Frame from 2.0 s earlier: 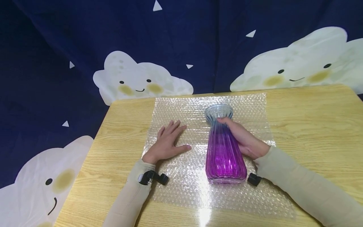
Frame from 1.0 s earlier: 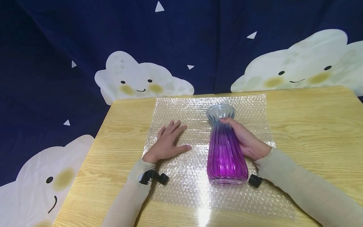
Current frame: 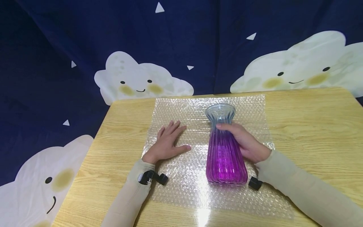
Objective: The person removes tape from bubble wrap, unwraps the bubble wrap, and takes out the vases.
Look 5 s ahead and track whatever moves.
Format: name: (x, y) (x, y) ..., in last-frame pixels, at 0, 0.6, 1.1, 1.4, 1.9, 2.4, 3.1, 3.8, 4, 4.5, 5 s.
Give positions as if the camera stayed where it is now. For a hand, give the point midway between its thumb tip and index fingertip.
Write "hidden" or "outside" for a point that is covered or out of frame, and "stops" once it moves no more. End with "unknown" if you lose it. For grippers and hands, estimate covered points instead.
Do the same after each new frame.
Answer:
purple and blue ribbed glass vase: (225, 148) (225, 148) (225, 149) (225, 151) (225, 156) (225, 160) (226, 164) (228, 168) (228, 169) (230, 163) (235, 153)
right hand: (218, 123) (217, 125) (216, 127) (215, 128) (217, 131) (219, 134) (216, 141) (218, 149) (217, 153) (222, 149) (228, 142)

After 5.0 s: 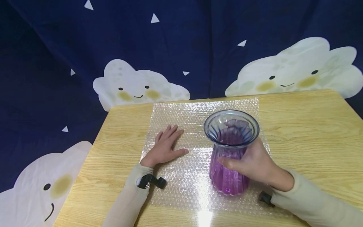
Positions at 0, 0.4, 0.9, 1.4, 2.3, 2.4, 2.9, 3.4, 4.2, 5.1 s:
purple and blue ribbed glass vase: (230, 154) (234, 148) (240, 138) (246, 131) (259, 118) (261, 117) (267, 112) (274, 108) (284, 103) (293, 100)
right hand: (223, 144) (228, 137) (233, 128) (240, 121) (257, 108) (258, 106) (264, 101) (271, 98) (284, 91) (293, 86)

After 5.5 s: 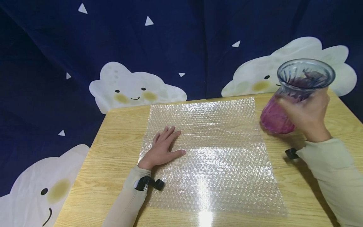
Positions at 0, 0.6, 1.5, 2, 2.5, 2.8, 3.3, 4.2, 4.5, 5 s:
purple and blue ribbed glass vase: (292, 98) (295, 98) (301, 97) (305, 97) stops
right hand: (292, 83) (297, 82) (304, 80) (309, 80) stops

